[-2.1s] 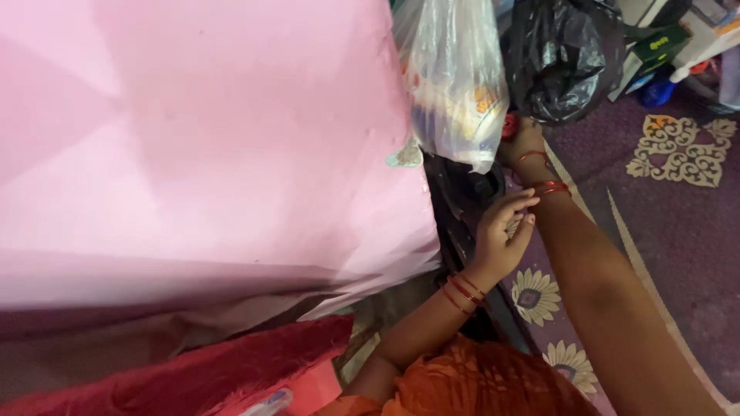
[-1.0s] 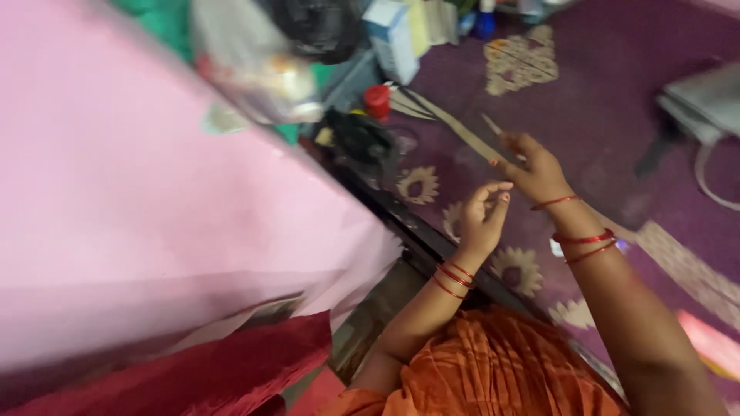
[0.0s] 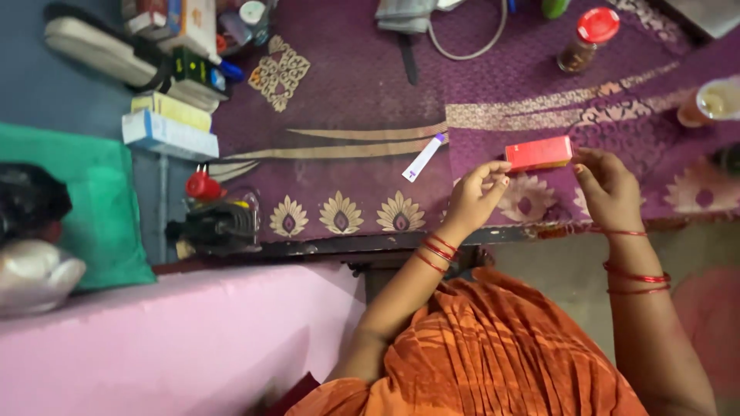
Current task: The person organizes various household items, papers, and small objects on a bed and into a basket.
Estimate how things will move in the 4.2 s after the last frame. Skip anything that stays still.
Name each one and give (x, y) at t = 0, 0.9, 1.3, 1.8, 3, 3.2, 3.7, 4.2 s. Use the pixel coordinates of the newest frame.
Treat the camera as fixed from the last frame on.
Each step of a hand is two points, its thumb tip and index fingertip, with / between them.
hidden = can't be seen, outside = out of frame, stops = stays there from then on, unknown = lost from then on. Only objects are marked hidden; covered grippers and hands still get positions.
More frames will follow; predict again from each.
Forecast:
left hand: (506, 181)/(506, 166) (691, 240)/(700, 226) outside outside outside outside outside outside
right hand: (578, 167)/(579, 152) (700, 237)/(710, 220) outside outside outside outside outside outside

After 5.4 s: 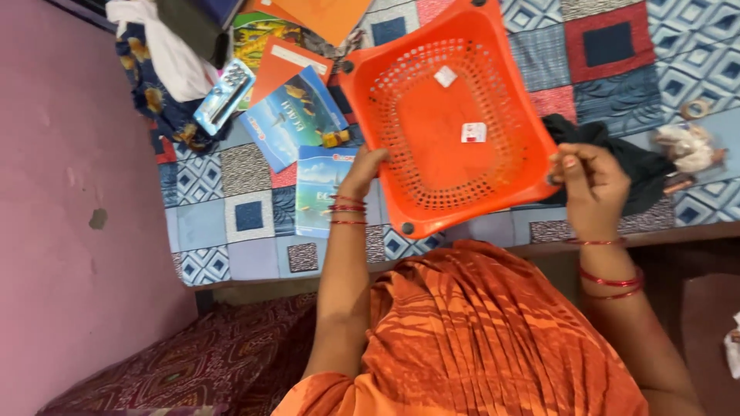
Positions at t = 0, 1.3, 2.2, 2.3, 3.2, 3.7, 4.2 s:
orange plastic tiered basket: (449, 121) (469, 121) (463, 122) (462, 122) (463, 122) (446, 119) (448, 124)
white pill blister pack: (473, 132) (449, 79) (471, 71) (469, 71) (456, 80) (462, 82) (465, 85)
left hand: (388, 155)/(395, 149) (395, 150)/(401, 141) (392, 151)/(398, 141) (392, 151)/(397, 141) (395, 149)/(401, 140) (385, 129)/(391, 127) (379, 121)/(354, 88)
right hand: (571, 157)/(566, 150) (438, 91)/(444, 66) (455, 81)/(460, 67) (462, 77)/(466, 64) (438, 114)/(446, 94) (472, 121)/(482, 92) (490, 148)/(509, 111)

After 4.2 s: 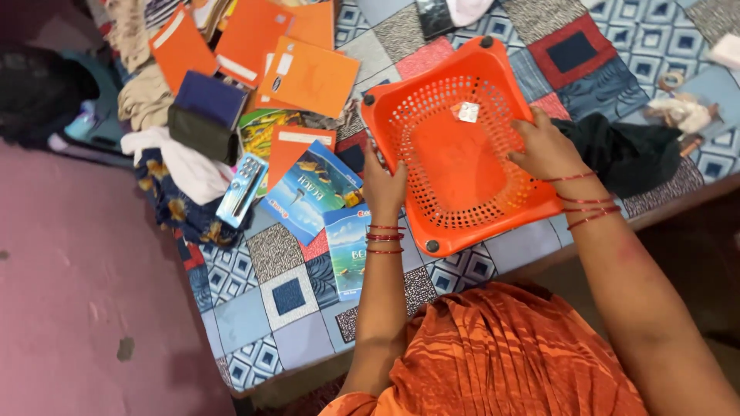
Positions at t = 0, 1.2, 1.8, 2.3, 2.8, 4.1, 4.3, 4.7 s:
orange plastic tiered basket: (460, 150) (459, 151) (459, 151) (459, 151) (459, 151) (463, 174) (458, 171) (518, 182)
white pill blister pack: (468, 112) (486, 120) (486, 120) (486, 120) (486, 120) (484, 140) (479, 140) (533, 143)
orange pill blister pack: (457, 111) hidden hidden hidden hidden (509, 155) (498, 153) (573, 166)
left hand: (402, 162)/(371, 141) outside outside outside outside (479, 265)/(446, 260) (457, 265)/(421, 263) (549, 306)/(500, 288)
right hand: (510, 158)/(516, 122) outside outside outside outside (571, 196)/(561, 178) (553, 207)/(540, 192) (655, 232)/(630, 206)

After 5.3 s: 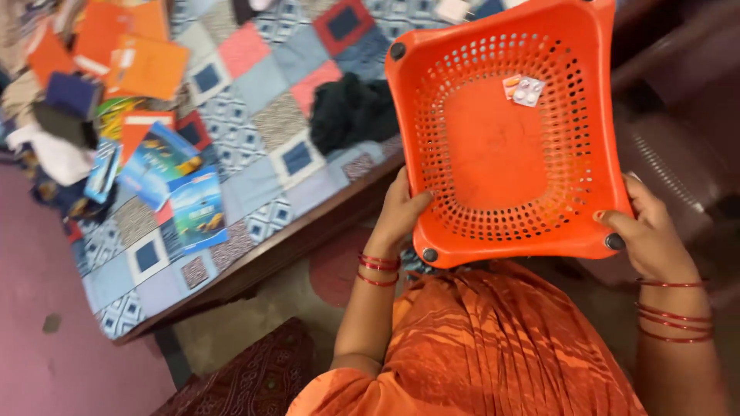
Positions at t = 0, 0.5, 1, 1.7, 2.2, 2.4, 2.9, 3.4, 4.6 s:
orange plastic tiered basket: (509, 139) (637, 177) (629, 182) (617, 187) (610, 183) (597, 191) (573, 194) (593, 192) (597, 190)
white pill blister pack: (528, 91) (660, 158) (652, 178) (635, 184) (626, 175) (611, 180) (584, 177) (602, 176) hidden
orange pill blister pack: (512, 87) (651, 148) (647, 168) (629, 176) (620, 167) (604, 173) (570, 173) (589, 172) hidden
folded leaflet with black stripe: (623, 207) (623, 207) (623, 207) (623, 207) (623, 207) (623, 207) (630, 198) (671, 190) (555, 180)
left hand: (433, 192)/(430, 161) (534, 188)/(544, 164) (545, 174)/(559, 156) (541, 183)/(550, 167) (536, 191)/(541, 175) (523, 201)/(529, 183) (507, 221)/(506, 204) (518, 220)/(515, 200) (520, 211)/(516, 191)
right hand: (599, 217)/(599, 179) (662, 275)/(668, 250) (615, 270)/(622, 259) (605, 263)/(613, 252) (638, 249)/(626, 246) (645, 225)/(639, 222) (636, 203)/(654, 203) (668, 194)/(677, 190) (585, 181)/(591, 159)

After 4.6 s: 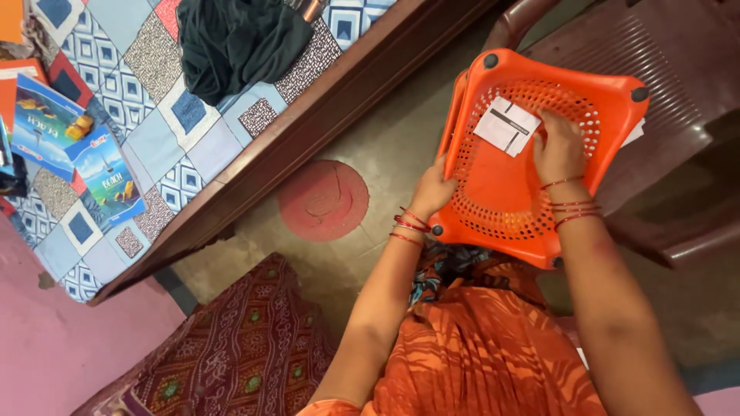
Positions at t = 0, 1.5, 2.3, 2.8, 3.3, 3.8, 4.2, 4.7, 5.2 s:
orange plastic tiered basket: (534, 159) (558, 145) (555, 128) (555, 126) (559, 138) (549, 145) (544, 144) (568, 154) (578, 148)
white pill blister pack: hidden (606, 124) (603, 105) (603, 104) (602, 114) (600, 118) (600, 119) (620, 136) (629, 131)
orange pill blister pack: hidden (597, 110) (593, 92) (593, 91) (593, 100) (592, 105) (592, 105) (613, 122) (622, 115)
folded leaflet with black stripe: (506, 126) (563, 89) (554, 73) hidden hidden hidden hidden hidden hidden
white printed paper slip: hidden hidden (715, 98) (550, 79) (547, 94) (557, 100) (560, 103) (587, 116) (595, 110)
plain white folded paper: hidden hidden hidden hidden hidden (653, 111) (653, 111) (693, 129) (736, 149)
left hand: (452, 179)/(450, 152) (471, 169)/(469, 141) (471, 154)/(470, 127) (468, 155)/(463, 123) (488, 130)/(470, 86) (575, 62)/(577, 26) (584, 69)/(582, 43) (612, 89)/(609, 66) (623, 74)/(637, 46)
right hand: (532, 137)/(540, 109) (615, 123)/(623, 123) (716, 110)/(719, 109) (550, 100)/(544, 86) (605, 145)/(661, 116) (607, 148)/(620, 132) (594, 147)/(608, 143) (628, 132)/(628, 128) (732, 163)/outside

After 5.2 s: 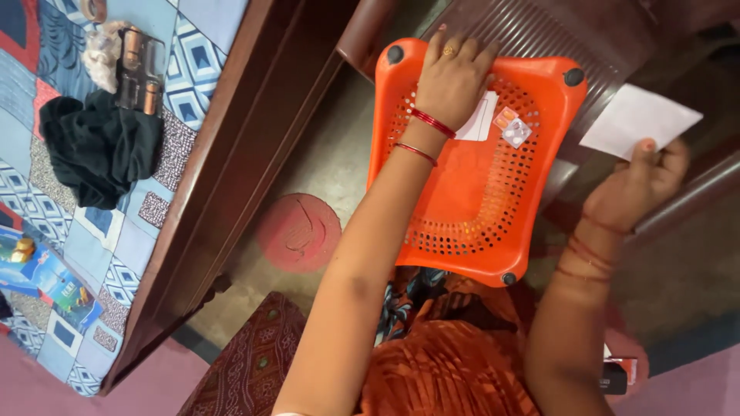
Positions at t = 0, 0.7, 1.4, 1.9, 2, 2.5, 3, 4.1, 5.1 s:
orange plastic tiered basket: (472, 162) (458, 167) (445, 177) (438, 182) (437, 180) (444, 169) (451, 167) (426, 187) (381, 179)
white pill blister pack: (517, 133) (502, 136) (486, 139) (477, 141) (474, 140) (475, 138) (488, 137) (470, 147) (421, 127)
orange pill blister pack: (505, 118) (490, 122) (473, 126) (463, 129) (461, 128) (463, 125) (474, 121) (457, 135) (405, 118)
plain white folded paper: (639, 124) (436, 120) (425, 131) (418, 137) (417, 136) (426, 126) hidden hidden hidden
white paper with red edge marking: hidden hidden hidden hidden hidden (581, 116) (437, 121) (408, 139) (360, 141)
left hand: (492, 76)/(494, 44) (394, 98)/(380, 51) (359, 144)/(343, 79) (347, 148)/(328, 82) (348, 147)/(328, 80) (361, 137)/(345, 68) (367, 137)/(353, 68) (333, 152)/(317, 88) (294, 172)/(255, 127)
right hand: (638, 139)/(653, 131) (450, 119)/(445, 102) (542, 140)/(547, 128) (547, 98)/(556, 101) (557, 99)/(558, 110) (586, 138)/(610, 123) (446, 143)/(459, 125) (532, 96)/(525, 97) (455, 99)/(448, 90)

